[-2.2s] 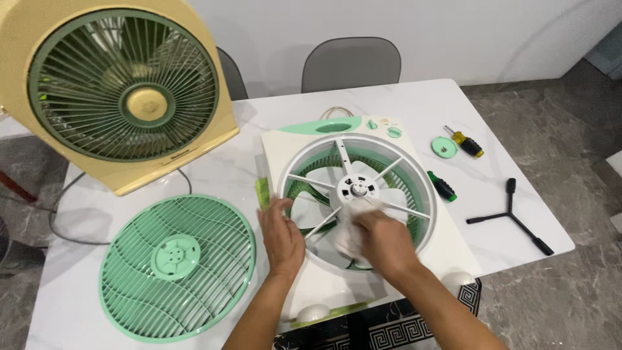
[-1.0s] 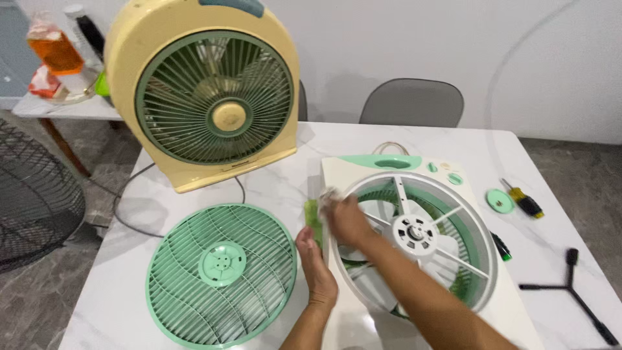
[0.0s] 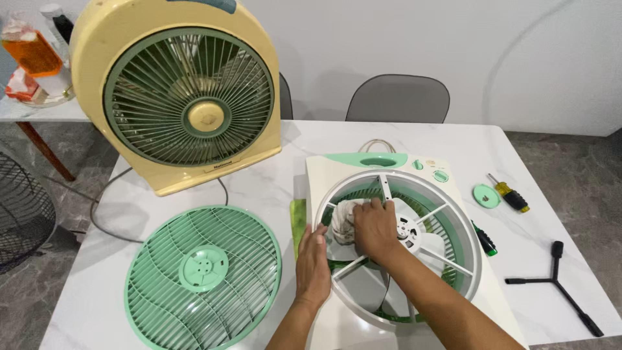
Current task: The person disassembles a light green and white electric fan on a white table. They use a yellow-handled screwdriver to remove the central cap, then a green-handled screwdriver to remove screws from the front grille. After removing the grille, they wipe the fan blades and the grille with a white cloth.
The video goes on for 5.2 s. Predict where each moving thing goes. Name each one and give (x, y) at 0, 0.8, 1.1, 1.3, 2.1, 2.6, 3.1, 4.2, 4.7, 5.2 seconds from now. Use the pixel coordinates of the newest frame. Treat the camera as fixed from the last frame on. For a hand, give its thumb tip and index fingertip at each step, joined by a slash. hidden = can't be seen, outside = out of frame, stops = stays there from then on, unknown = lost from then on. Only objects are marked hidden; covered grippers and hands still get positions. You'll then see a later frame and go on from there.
white cloth: (343, 221) (375, 192) (370, 184) (373, 184) (413, 210) (441, 237) (423, 261) (233, 254) (253, 242) (159, 236)
light green round fan grille: (203, 275) (203, 275) (203, 275) (203, 275) (203, 275) (203, 275) (203, 275) (215, 270) (228, 270) (195, 254)
left hand: (319, 238)/(325, 227) (337, 212)/(331, 197) (348, 204)/(341, 186) (355, 207)/(337, 185) (362, 216)/(337, 186) (363, 215)/(338, 185) (360, 210)/(343, 187) (164, 289)/(136, 280) (144, 268)/(142, 279) (102, 234)/(124, 242)
right hand: (361, 226)/(359, 216) (378, 208)/(377, 191) (375, 185)/(374, 175) (378, 193)/(376, 187) (416, 220)/(413, 211) (437, 262)/(438, 241) (408, 295)/(407, 274) (243, 242)/(239, 230) (254, 251)/(255, 234) (151, 262)/(139, 252)

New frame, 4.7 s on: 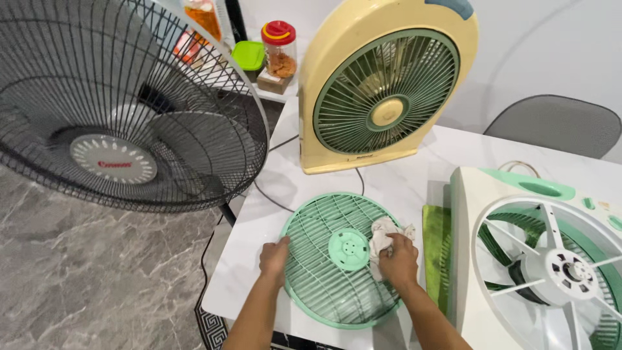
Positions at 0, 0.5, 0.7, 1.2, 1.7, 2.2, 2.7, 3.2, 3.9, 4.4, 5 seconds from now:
white cloth: (385, 241) (353, 226) (402, 178) (362, 188) (384, 152) (458, 128) (470, 127) (455, 135) (446, 138) (350, 176) (412, 160)
light green round fan grille: (345, 258) (354, 245) (356, 238) (389, 232) (392, 236) (387, 242) (386, 240) (378, 223) (371, 212) (369, 177) (369, 179)
left hand: (288, 239)/(279, 247) (308, 213)/(316, 222) (308, 210)/(317, 222) (328, 205)/(340, 202) (333, 209)/(346, 213) (349, 217)/(359, 221) (348, 218)/(359, 223) (321, 200)/(336, 206) (304, 186)/(322, 189) (296, 166)/(311, 163) (279, 166)/(298, 177)
right hand: (386, 250)/(388, 234) (341, 248)/(336, 237) (384, 205)/(389, 185) (374, 208)/(371, 178) (392, 188)/(393, 150) (443, 165)/(440, 121) (473, 143)/(469, 116) (443, 172)/(463, 129) (431, 162)/(443, 138) (346, 224)/(345, 192) (414, 199)/(414, 168)

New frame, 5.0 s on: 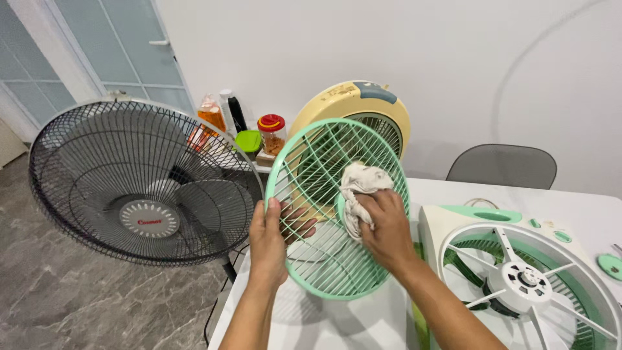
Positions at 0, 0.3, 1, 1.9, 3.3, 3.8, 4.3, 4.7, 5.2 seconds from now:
white cloth: (362, 191) (358, 213) (328, 231) (361, 223) (379, 195) (382, 207) (398, 219) (435, 194) (371, 295)
light green round fan grille: (337, 208) (332, 196) (342, 194) (330, 193) (336, 223) (328, 200) (324, 199) (348, 202) (338, 232)
left hand: (273, 200)/(286, 208) (260, 199)/(276, 203) (270, 202)/(283, 203) (255, 201)/(272, 203) (263, 207)/(280, 213) (251, 203)/(268, 206) (248, 206)/(265, 209) (267, 215)/(276, 215) (277, 212)/(300, 212)
right hand: (369, 217)/(364, 195) (360, 237)/(362, 215) (334, 252)/(337, 242) (367, 239)/(366, 214) (380, 205)/(386, 181) (383, 227)/(403, 198) (385, 231)/(398, 217) (437, 205)/(428, 181) (370, 301)/(368, 276)

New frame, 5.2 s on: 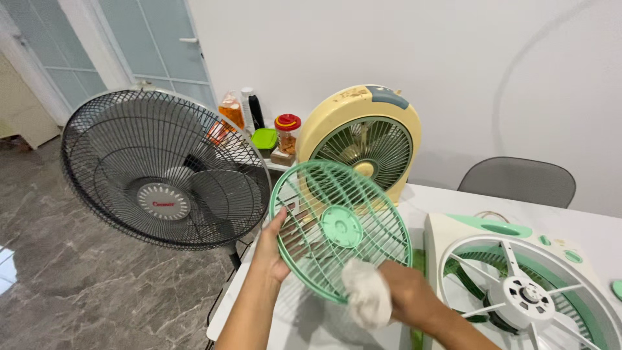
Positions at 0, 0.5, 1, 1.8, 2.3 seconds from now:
white cloth: (366, 293) (368, 170) (368, 172) (359, 163) (318, 189)
light green round fan grille: (340, 230) (365, 233) stops
left hand: (283, 206)/(306, 208) (297, 223)/(319, 218) (307, 223)/(323, 215) (318, 230)/(329, 213) (311, 224)/(323, 212)
right hand: (365, 298)/(365, 274) (347, 186)/(363, 166) (357, 202)/(354, 194) (352, 195)/(348, 176) (338, 220)/(326, 205)

